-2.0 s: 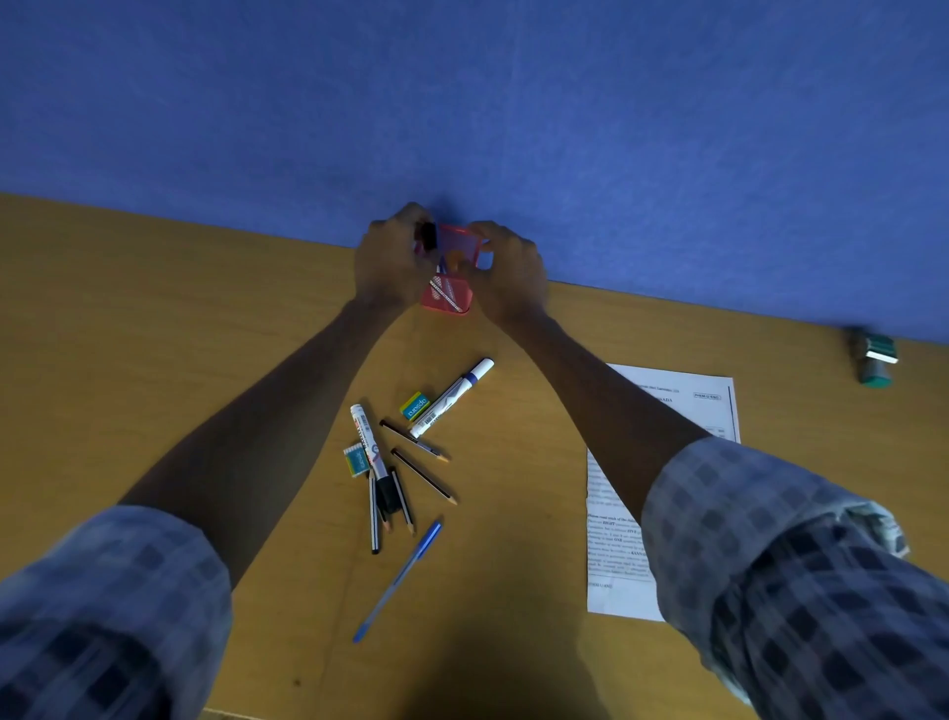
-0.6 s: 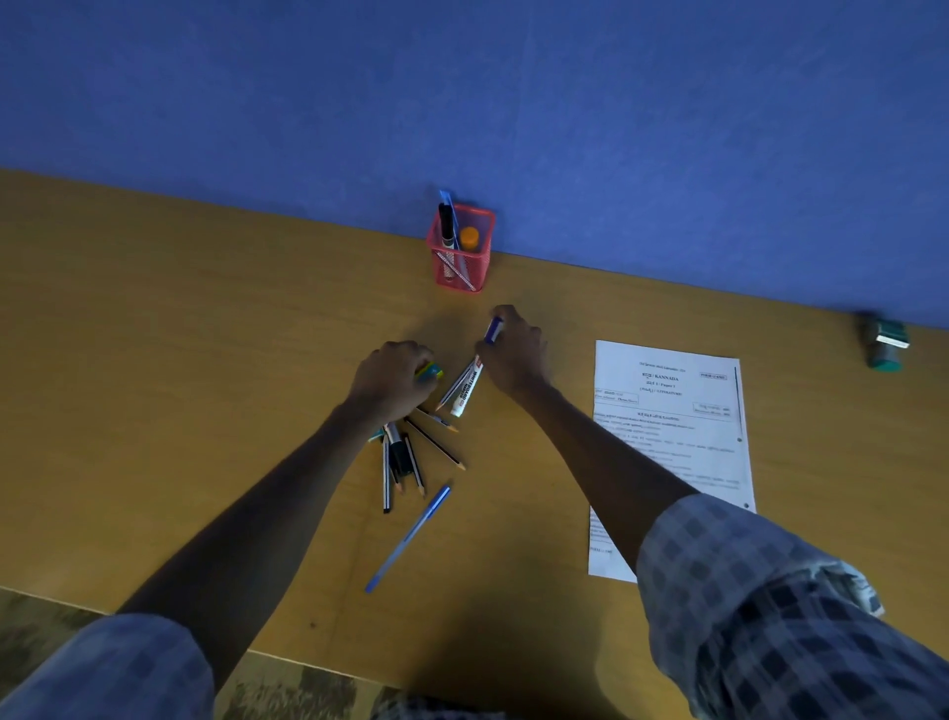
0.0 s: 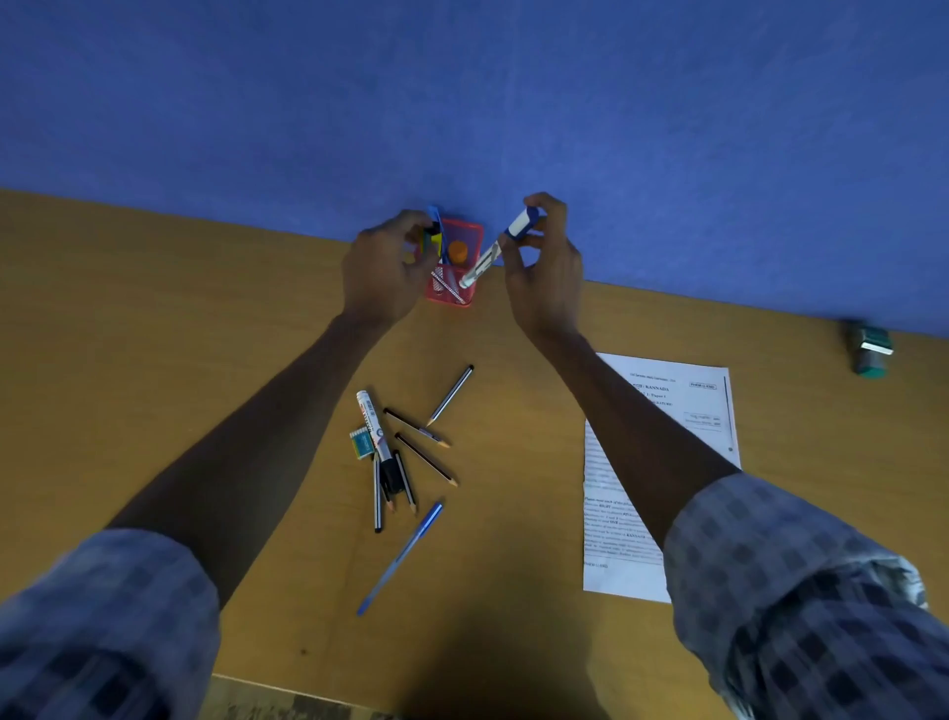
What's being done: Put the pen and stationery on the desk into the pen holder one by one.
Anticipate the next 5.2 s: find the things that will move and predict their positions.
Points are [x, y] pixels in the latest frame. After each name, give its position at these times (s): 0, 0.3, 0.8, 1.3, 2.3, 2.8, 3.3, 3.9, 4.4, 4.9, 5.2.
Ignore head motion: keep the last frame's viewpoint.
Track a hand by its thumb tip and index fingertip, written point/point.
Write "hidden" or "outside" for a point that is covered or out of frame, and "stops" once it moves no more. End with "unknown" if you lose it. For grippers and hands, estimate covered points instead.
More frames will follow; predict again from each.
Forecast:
white marker with blue cap: [497, 248] [496, 225] [460, 250] stops
white marker with black cap: [380, 439] [380, 439] [380, 439] [380, 439] [381, 452] [387, 420] [393, 386] [411, 245] [420, 222] [431, 240] [440, 245]
black striped pencil: [451, 395] [451, 395] [451, 395] [451, 395] [444, 410] [455, 399] [457, 338] [476, 258] [480, 230] hidden hidden
left hand: [432, 242]/[429, 226] [445, 234]/[435, 225] [454, 252]/[446, 244] [425, 288]/[414, 291] [376, 421]/[387, 411] unknown
right hand: [509, 235]/[530, 203] [508, 217]/[526, 185] [483, 232]/[482, 203] [484, 284]/[485, 279] [456, 411]/[436, 405] [452, 394]/[447, 390] [464, 348]/[455, 324] [497, 239]/[501, 231] [492, 206]/[499, 203] [479, 242]/[483, 244] [477, 263]/[479, 261]

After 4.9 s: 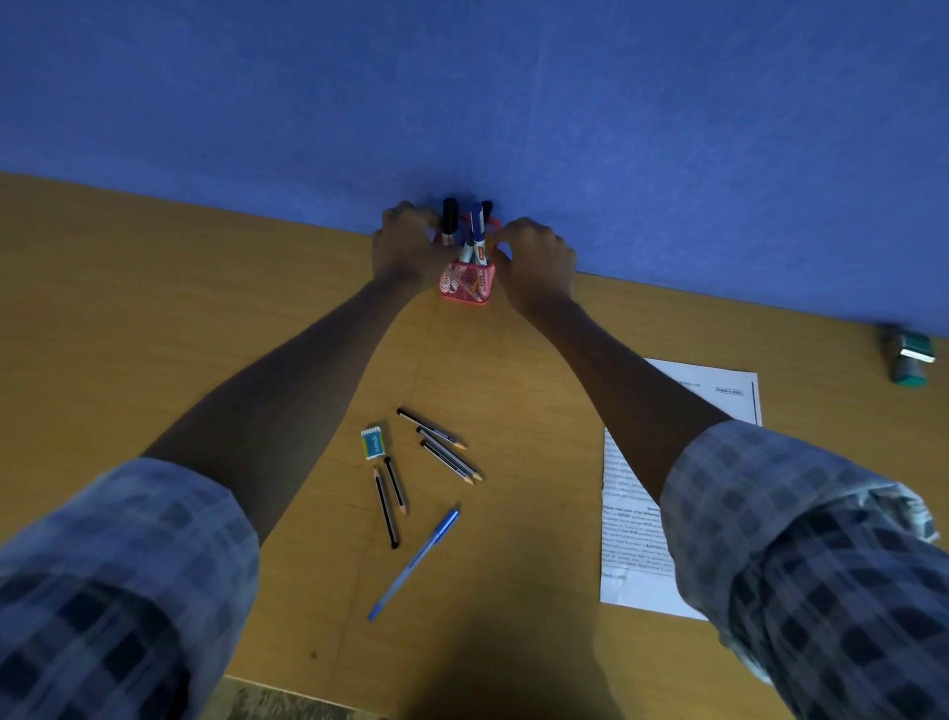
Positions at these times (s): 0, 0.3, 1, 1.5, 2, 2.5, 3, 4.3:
black striped pencil: [432, 428] [432, 428] [432, 428] [449, 443] [454, 434] [442, 398] [404, 323] hidden
black striped pencil: [449, 453] [449, 453] [449, 453] [454, 454] [463, 446] [458, 435] [458, 372] hidden
left hand: [463, 244]/[441, 229] [452, 231]/[421, 221] [436, 423]/[442, 413] [440, 439]/[451, 439] [443, 431]/[455, 428] [434, 401]/[446, 391] [405, 303]/[405, 296] [439, 238]/[428, 225]
right hand: [499, 237]/[503, 239] [497, 260]/[499, 258] [454, 428]/[458, 421] [459, 471]/[466, 459] [464, 462]/[466, 448] [475, 455]/[475, 442] [484, 379]/[478, 373] [492, 278]/[490, 272]

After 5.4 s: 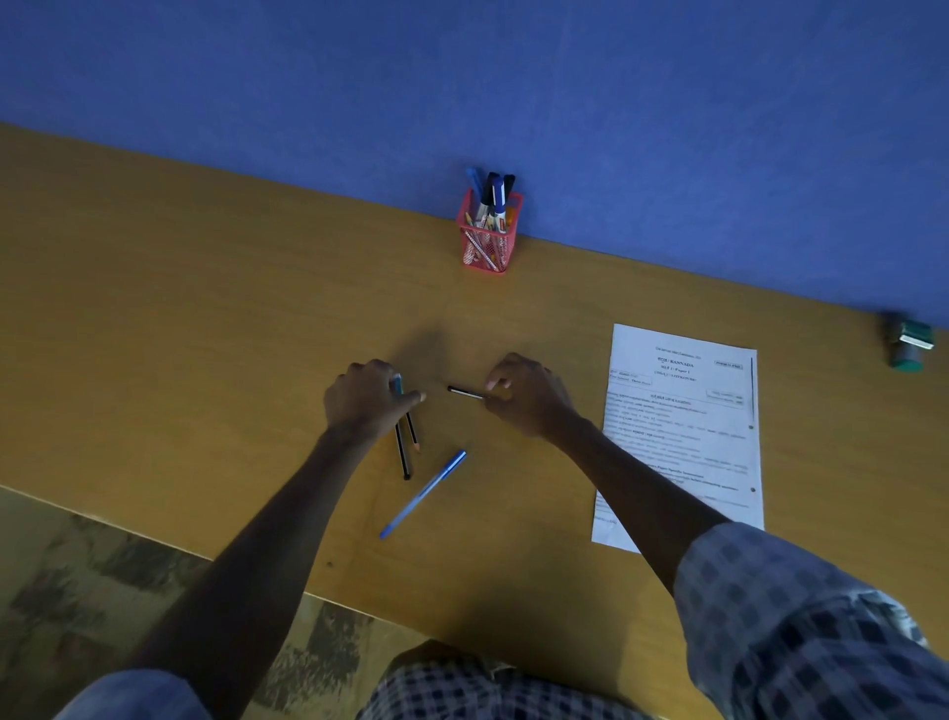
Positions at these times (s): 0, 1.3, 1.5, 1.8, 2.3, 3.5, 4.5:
black striped pencil: [472, 393] [495, 346] [501, 307] [514, 237] [523, 205] hidden hidden
pair of black striped pencils: [406, 438] [417, 375] [430, 305] [450, 211] [473, 185] [478, 224] [478, 224]
left hand: [424, 391]/[393, 388] [423, 356]/[412, 372] [432, 288]/[430, 296] [447, 196]/[446, 202] [469, 169]/[469, 171] [480, 195]/[454, 198] [422, 383]/[400, 361]
right hand: [488, 402]/[487, 394] [507, 345]/[502, 341] [520, 305]/[512, 301] [531, 239]/[522, 239] [525, 203]/[518, 207] [518, 214]/[517, 214] [447, 446]/[434, 429]

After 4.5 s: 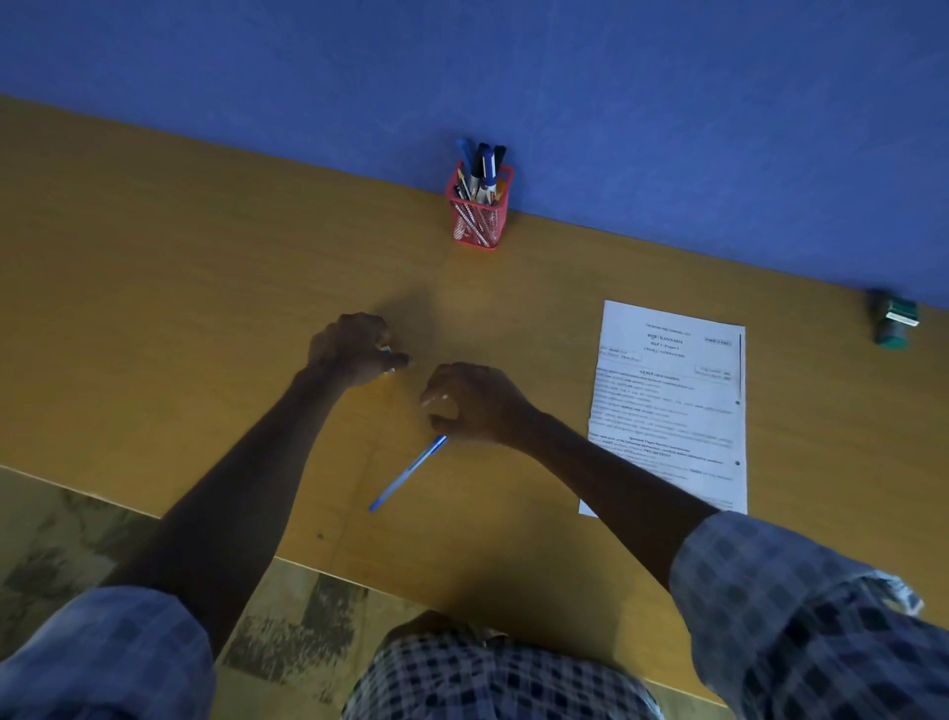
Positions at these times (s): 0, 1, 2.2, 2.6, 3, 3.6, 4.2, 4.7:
white eraser in teal sleeve: [387, 356] [381, 330] [455, 175] [473, 175] [472, 182] [471, 191] stops
blue ballpoint pen: [411, 471] [414, 414] [525, 165] [509, 164] [507, 164] [507, 156] [502, 175] [502, 175]
left hand: [412, 358]/[389, 337] [398, 346]/[386, 324] [454, 177]/[453, 171] [476, 181]/[476, 183] [468, 177]/[472, 189] [456, 195]/[462, 193] [452, 184]/[459, 183] [458, 214]/[457, 191]
right hand: [435, 420]/[423, 403] [439, 418]/[428, 413] [518, 176]/[517, 183] [504, 174]/[505, 182] [494, 168]/[500, 152] [499, 157]/[503, 168] [484, 179]/[519, 145] [505, 173]/[532, 156]

